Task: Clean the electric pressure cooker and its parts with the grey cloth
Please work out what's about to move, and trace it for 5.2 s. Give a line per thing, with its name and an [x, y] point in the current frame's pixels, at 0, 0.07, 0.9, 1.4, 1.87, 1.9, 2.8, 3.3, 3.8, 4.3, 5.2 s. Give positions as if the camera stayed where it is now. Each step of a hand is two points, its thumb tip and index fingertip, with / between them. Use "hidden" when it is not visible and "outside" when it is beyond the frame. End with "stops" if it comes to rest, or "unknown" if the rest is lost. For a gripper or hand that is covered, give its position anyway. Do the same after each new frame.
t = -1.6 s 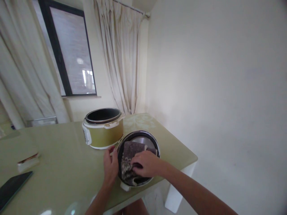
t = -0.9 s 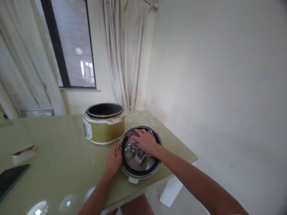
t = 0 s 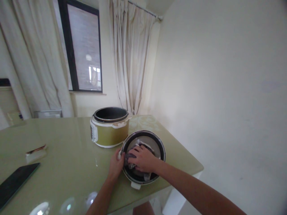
round pressure cooker lid: [143, 157] [142, 157] [143, 156] [142, 156] [142, 155] [142, 155] [140, 152] [140, 152] [137, 150] stops
grey patterned cloth: [136, 159] [136, 156] [141, 164] [136, 141] [144, 143] [144, 144] [140, 146] [141, 163] [142, 146] [134, 158] [132, 159]
left hand: [123, 151]/[123, 148] [123, 152]/[123, 148] [124, 150]/[123, 145] [124, 152]/[123, 146] [123, 151]/[123, 146] [123, 151]/[123, 146] [121, 151]/[121, 146] [119, 150]/[120, 145] [117, 150]/[117, 145] [117, 151]/[116, 145] [115, 150]/[114, 146]
right hand: [133, 167]/[129, 161] [133, 161]/[129, 158] [144, 177]/[136, 165] [134, 146]/[130, 146] [144, 145]/[142, 138] [145, 145]/[143, 138] [140, 146]/[138, 139] [139, 166]/[137, 158] [141, 143]/[140, 138] [129, 162]/[129, 154] [125, 155]/[127, 151]

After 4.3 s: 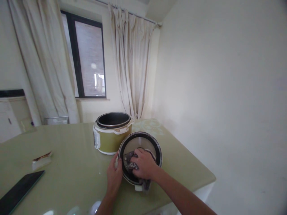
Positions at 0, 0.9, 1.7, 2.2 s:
grey patterned cloth: [138, 167] [135, 167] [138, 164] [138, 156]
right hand: [132, 171]/[132, 162] [127, 163]/[130, 158] [134, 169]/[136, 162] [140, 148]/[142, 138]

